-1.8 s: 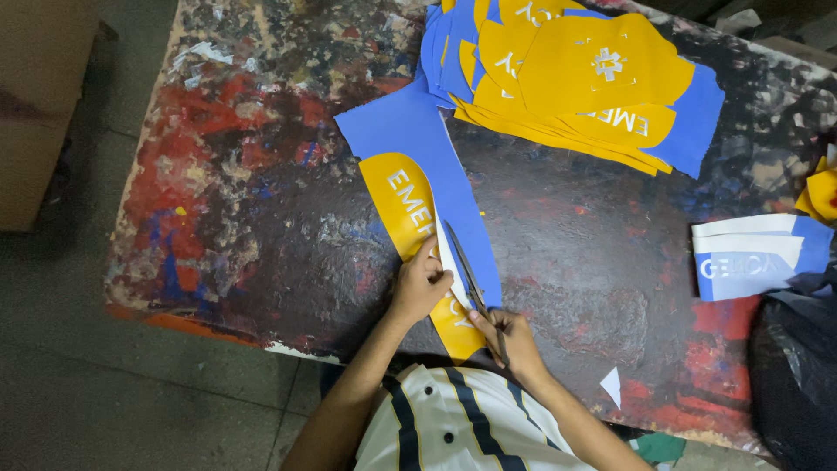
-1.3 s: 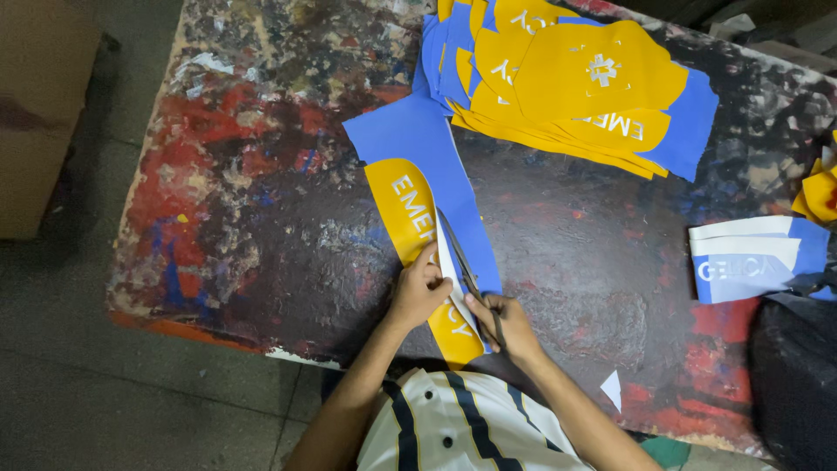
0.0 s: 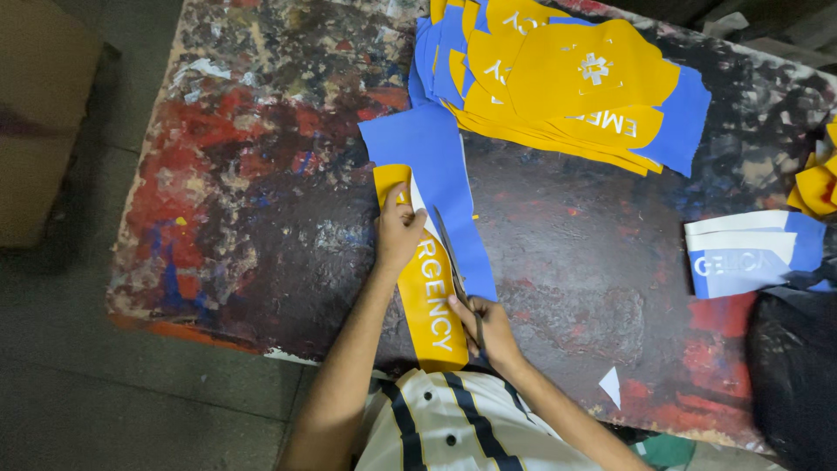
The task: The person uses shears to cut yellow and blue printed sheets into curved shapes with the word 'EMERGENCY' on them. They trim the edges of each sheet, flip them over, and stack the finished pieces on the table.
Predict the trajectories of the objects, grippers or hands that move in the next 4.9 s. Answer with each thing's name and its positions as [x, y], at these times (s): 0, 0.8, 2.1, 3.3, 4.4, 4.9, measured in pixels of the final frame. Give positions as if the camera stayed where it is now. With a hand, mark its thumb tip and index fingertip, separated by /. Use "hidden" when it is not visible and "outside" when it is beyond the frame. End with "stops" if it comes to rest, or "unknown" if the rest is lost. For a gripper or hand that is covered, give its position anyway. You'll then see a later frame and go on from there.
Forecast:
metal shears: [458, 280] [448, 261] [440, 235] [505, 306] [510, 251] [514, 274]
long yellow EMERGENCY sheet: [426, 259] [423, 260] [422, 266] [389, 248] stops
left hand: [422, 212]/[405, 186] [421, 215]/[406, 185] [424, 220]/[408, 181] [452, 251]/[434, 226] [459, 198]/[445, 198] [438, 207]/[429, 212]
right hand: [454, 299]/[469, 327] [441, 274]/[456, 303] [435, 245]/[444, 273] [517, 325]/[519, 352] [521, 263]/[520, 295] [519, 291]/[527, 319]

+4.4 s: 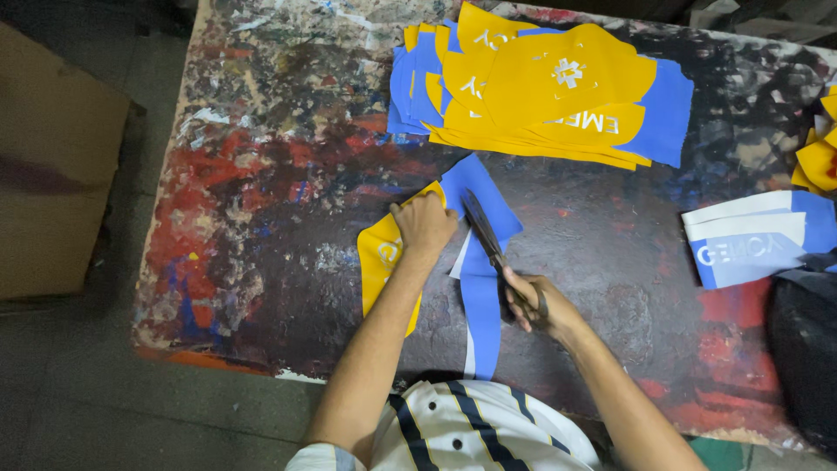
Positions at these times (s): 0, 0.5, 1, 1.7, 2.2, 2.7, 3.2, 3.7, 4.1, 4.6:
metal shears: [496, 258] [503, 280] [480, 265] [477, 263] [471, 251] [586, 256] [587, 265] stops
long yellow EMERGENCY sheet: [383, 259] [381, 264] [382, 266] [379, 266] [380, 265] [391, 240] [346, 280] [309, 303] [311, 307] [442, 274]
large blue offcut: hidden hidden hidden hidden [478, 222] [478, 222] [489, 245] outside hidden hidden
left hand: [449, 211]/[435, 212] [428, 221]/[421, 227] [428, 220]/[420, 226] [427, 222]/[421, 225] [427, 222]/[420, 225] [348, 225]/[361, 208] [265, 309]/[279, 290] [229, 330]/[208, 323] [250, 328]/[228, 308] [342, 314]/[315, 275]
right hand: [508, 268]/[512, 300] [511, 296]/[523, 323] [477, 277]/[494, 301] [475, 280]/[499, 302] [478, 274]/[501, 295] [577, 295]/[596, 293] [481, 299]/[484, 273] [658, 345]/[685, 313] [401, 294]/[404, 268] [578, 240]/[579, 231]

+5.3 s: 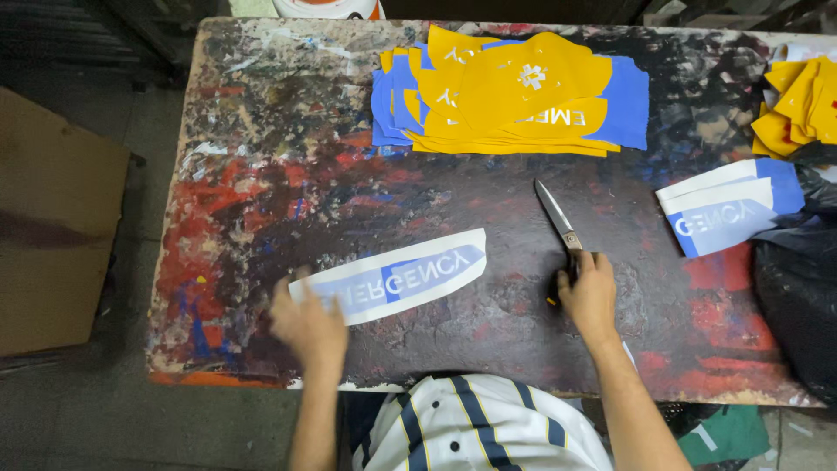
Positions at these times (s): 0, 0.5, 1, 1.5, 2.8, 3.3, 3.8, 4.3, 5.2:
metal shears: [570, 241] [577, 261] [544, 299] [540, 263] [614, 237] stops
long yellow EMERGENCY sheet: [391, 281] [381, 279] [413, 276] [417, 275] [407, 266] [403, 271] [57, 14] [287, 121] [271, 126]
yellow sheet with white medical star: [531, 77] [531, 77] [531, 77] [531, 77] [531, 77] [531, 77] [531, 77] [527, 72] [486, 243]
left hand: [340, 302]/[313, 273] [469, 265]/[480, 257] [482, 226]/[487, 221] [486, 223]/[491, 219] [338, 289]/[310, 255] [329, 288]/[321, 279] [102, 52]/[88, 22] [316, 199]/[322, 175] [429, 273]/[441, 256]
right hand: [558, 274]/[570, 250] [569, 294]/[583, 290] [541, 332]/[571, 338] [536, 299]/[566, 297] [597, 274]/[607, 263] [466, 230]/[462, 221] [458, 103]/[465, 79] [477, 118]/[482, 107] [524, 168]/[506, 167]

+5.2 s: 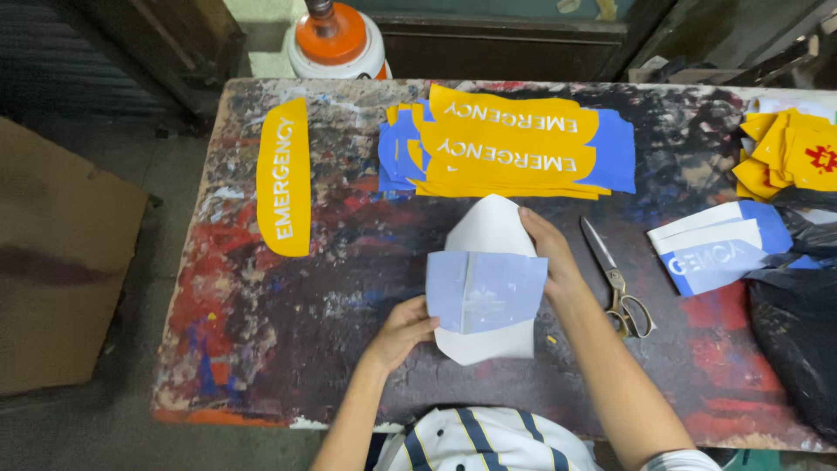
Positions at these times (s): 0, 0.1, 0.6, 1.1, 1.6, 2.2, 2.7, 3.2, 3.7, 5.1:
metal shears: [615, 279] [615, 279] [615, 279] [613, 283] [617, 284] [521, 357] [505, 384] [506, 387] [525, 417] [504, 395]
yellow sheet with white medical star: [487, 284] [480, 288] [439, 289] [414, 290] [421, 301] [434, 324] [429, 328] [435, 335] stops
left hand: [432, 314]/[444, 297] [438, 321]/[438, 301] [408, 295]/[404, 274] [418, 336]/[428, 322] [420, 346]/[421, 330] [486, 341]/[467, 316] [471, 332]/[464, 320] [458, 330]/[462, 300] [457, 329]/[458, 311] [461, 324]/[452, 313]
right hand: [520, 213]/[503, 213] [509, 216]/[499, 218] [501, 263]/[504, 239] [592, 330]/[604, 311] [612, 317]/[632, 309] [519, 379]/[522, 390] [512, 407]/[517, 429] [514, 414]/[519, 435] [538, 443]/outside [506, 418]/[518, 444]

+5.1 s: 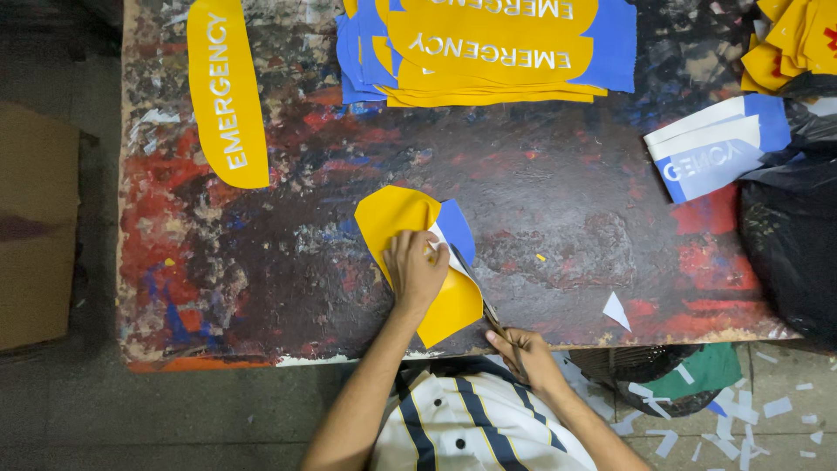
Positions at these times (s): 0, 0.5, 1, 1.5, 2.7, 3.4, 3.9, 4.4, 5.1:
metal shears: [489, 313] [492, 318] [488, 311] [483, 307] [462, 275] [461, 274] [502, 264] [513, 262] [481, 289]
yellow sheet with white medical star: [420, 266] [423, 263] [419, 264] [416, 265] [413, 266] [414, 265] [406, 241] [362, 220] [372, 232]
left hand: [443, 246]/[433, 236] [428, 206]/[409, 173] [419, 233]/[394, 191] [418, 237]/[392, 192] [417, 237]/[395, 192] [418, 239]/[398, 192] [413, 209]/[411, 197] [346, 263]/[340, 252] [336, 247]/[298, 218]
right hand: [491, 334]/[504, 356] [490, 332]/[504, 356] [491, 331]/[504, 355] [484, 318]/[496, 345] [468, 290]/[481, 317] [467, 291]/[479, 317] [507, 284]/[508, 309] [518, 286]/[519, 309] [485, 308]/[496, 331]

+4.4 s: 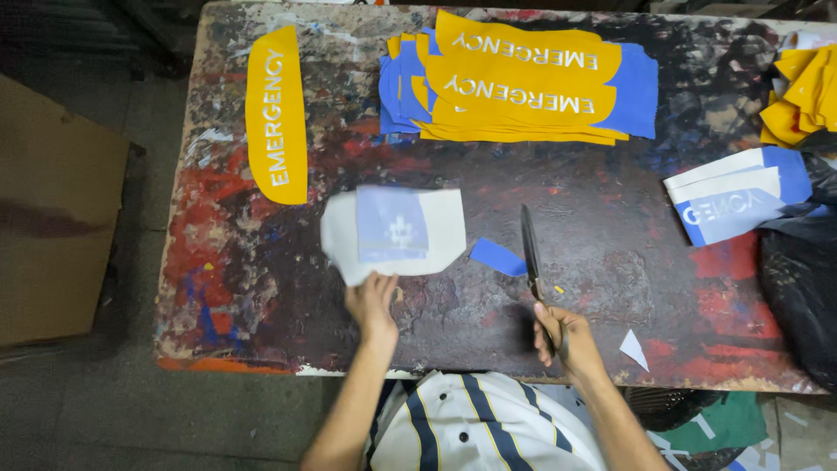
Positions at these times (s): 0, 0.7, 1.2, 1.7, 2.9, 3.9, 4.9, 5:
metal shears: [535, 283] [502, 307] [516, 305] [503, 316] [492, 339] [463, 306] [446, 282] [446, 282]
yellow sheet with white medical star: [394, 233] [402, 245] [356, 184] [412, 252] [400, 254] stops
left hand: [375, 272]/[370, 262] [367, 256]/[336, 227] [337, 233]/[327, 225] [444, 292]/[433, 271] [422, 257]/[416, 249] [420, 258]/[411, 243] stops
right hand: [539, 307]/[538, 330] [505, 326]/[515, 349] [517, 328]/[528, 353] [506, 337]/[517, 361] [498, 357]/[510, 384] [464, 320]/[479, 346] [447, 295]/[465, 323] [446, 296]/[465, 323]

